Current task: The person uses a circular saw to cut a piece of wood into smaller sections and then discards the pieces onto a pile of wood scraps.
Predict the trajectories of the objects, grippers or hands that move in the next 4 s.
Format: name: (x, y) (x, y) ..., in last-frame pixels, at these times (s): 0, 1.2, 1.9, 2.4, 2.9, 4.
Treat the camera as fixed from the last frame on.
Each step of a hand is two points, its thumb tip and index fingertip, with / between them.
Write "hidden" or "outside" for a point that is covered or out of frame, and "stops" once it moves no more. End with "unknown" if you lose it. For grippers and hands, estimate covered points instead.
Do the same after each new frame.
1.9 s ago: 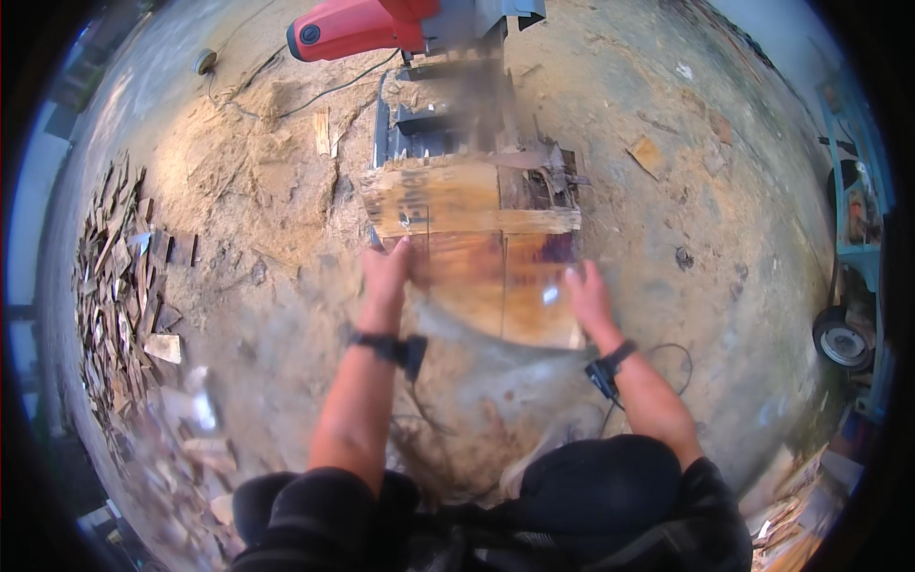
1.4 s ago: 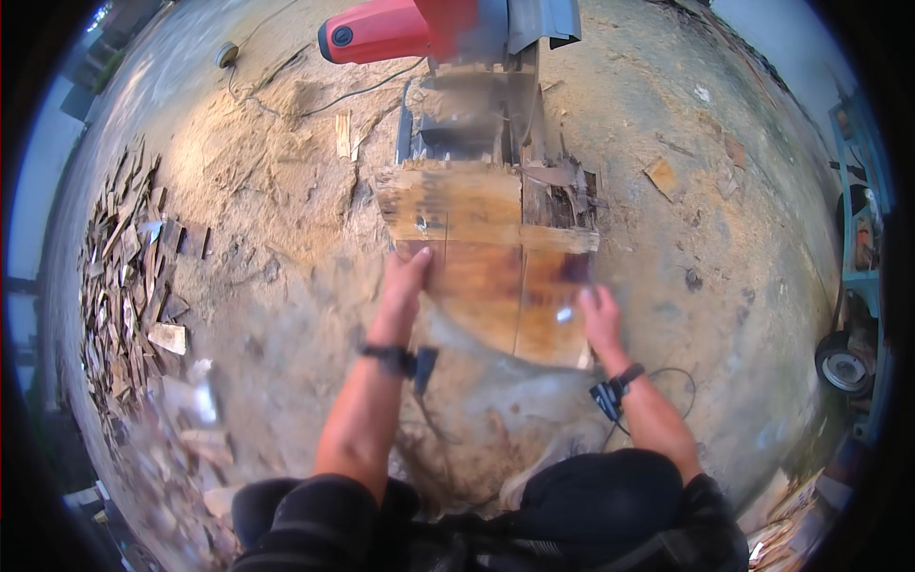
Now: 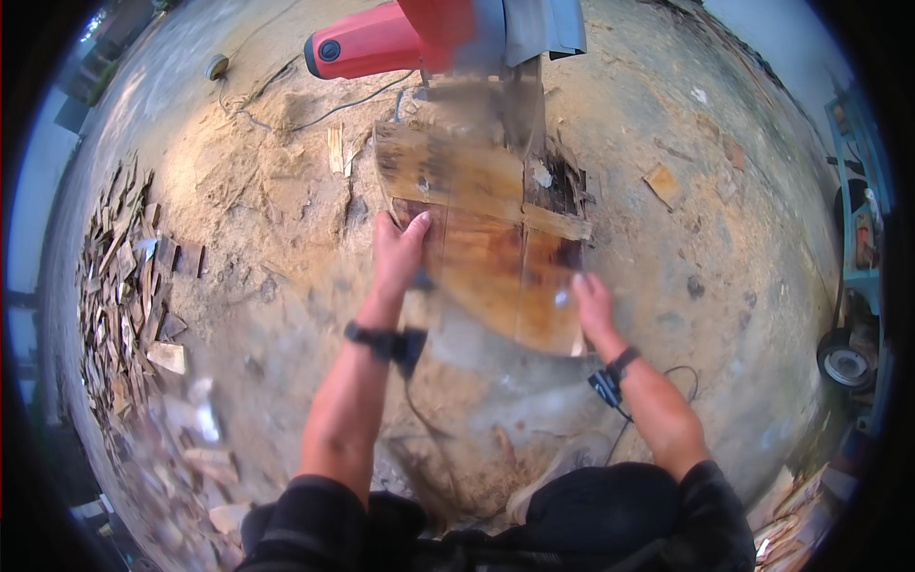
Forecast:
red and grey chop saw: (450, 36) (450, 36) (450, 36) (434, 19) (416, 35) (439, 40)
curved wooden board with black print: (486, 233) (470, 221) (476, 211) (470, 203) (478, 208) (480, 209)
left hand: (418, 214)/(413, 214) (404, 206)/(397, 201) (419, 190)/(411, 193) (427, 188)/(414, 193) (431, 191)/(420, 195) (429, 195)/(418, 197)
right hand: (577, 277)/(575, 284) (563, 259)/(565, 260) (788, 141)/(746, 90) outside outside outside

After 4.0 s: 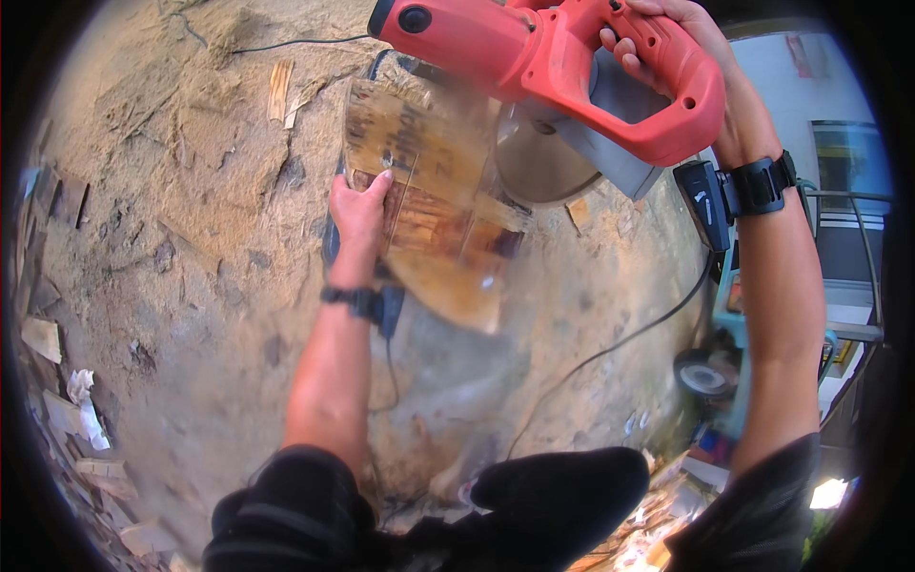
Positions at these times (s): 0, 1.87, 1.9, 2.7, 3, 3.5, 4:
red and grey chop saw: (560, 69) (505, 150) (504, 152) (526, 123) (549, 90) stops
curved wooden board with black print: (432, 203) (428, 228) (427, 229) (428, 212) (423, 215) (414, 226) (419, 253)
left hand: (382, 175)/(365, 172) (389, 172)/(371, 174) (390, 172)/(371, 174) (382, 173)/(367, 170) (380, 178)/(361, 176) (362, 202)/(349, 194) (354, 230)/(352, 221)
right hand: (664, 22)/(600, 21) (560, 157)/(552, 136) (558, 160)/(551, 138) (600, 90)/(562, 92) (677, 199)/(659, 177) (493, 286)/(488, 290) (499, 292)/(488, 302)

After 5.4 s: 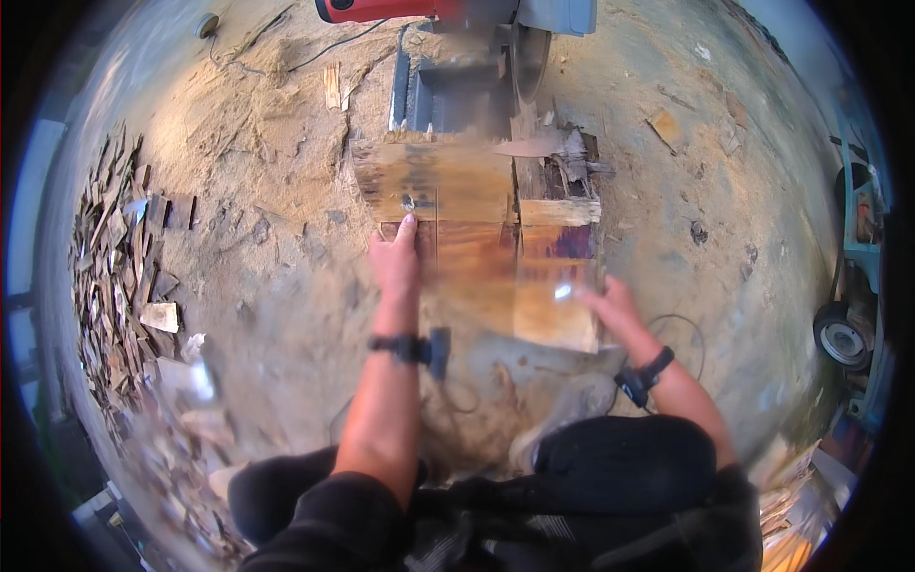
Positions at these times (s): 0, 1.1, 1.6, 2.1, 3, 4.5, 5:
red and grey chop saw: (465, 21) (465, 21) (465, 21) (465, 21) outside (530, 35) (528, 51)
curved wooden board with black print: (457, 229) (449, 236) (515, 201) (526, 181) (503, 168) (491, 161) (489, 162)
splintered wood strip: (558, 250) (714, 273) stops
left hand: (407, 216)/(401, 213) (394, 226)/(401, 220) (471, 194)/(485, 205) (483, 180)/(492, 187) (558, 245)/(559, 241) (566, 237)/(559, 231) (567, 236)/(560, 227)
right hand: (579, 290)/(588, 286) (731, 317)/(736, 312) (751, 242)/(755, 213) outside outside outside (478, 14)/(487, 20)

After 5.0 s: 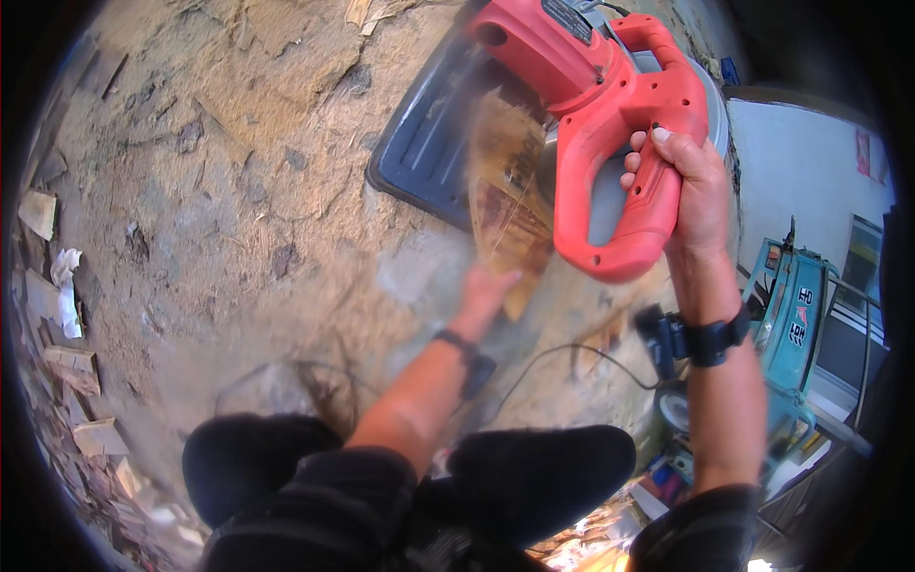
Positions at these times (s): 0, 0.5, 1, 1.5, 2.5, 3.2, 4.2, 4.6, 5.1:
red and grey chop saw: (603, 122) (574, 117) (602, 90) (566, 47) stops
curved wooden board with black print: (508, 193) (489, 187) (502, 167) (502, 167) (502, 167) (502, 167) (503, 166) (383, 353) hidden
tapered wood piece: hidden hidden (526, 245) (513, 289) hidden hidden hidden hidden hidden
left hand: (520, 275)/(513, 261) (518, 270)/(506, 256) (511, 292)/(503, 277) (494, 316)/(483, 302) unknown
right hand: (662, 131)/(647, 123) (591, 162)/(601, 141) (741, 158)/(711, 132) (533, 336)/(529, 323) (537, 338)/(537, 324) (539, 325)/(538, 308) (507, 347)/(504, 337) (511, 329)/(507, 318) (540, 352)/(538, 347)

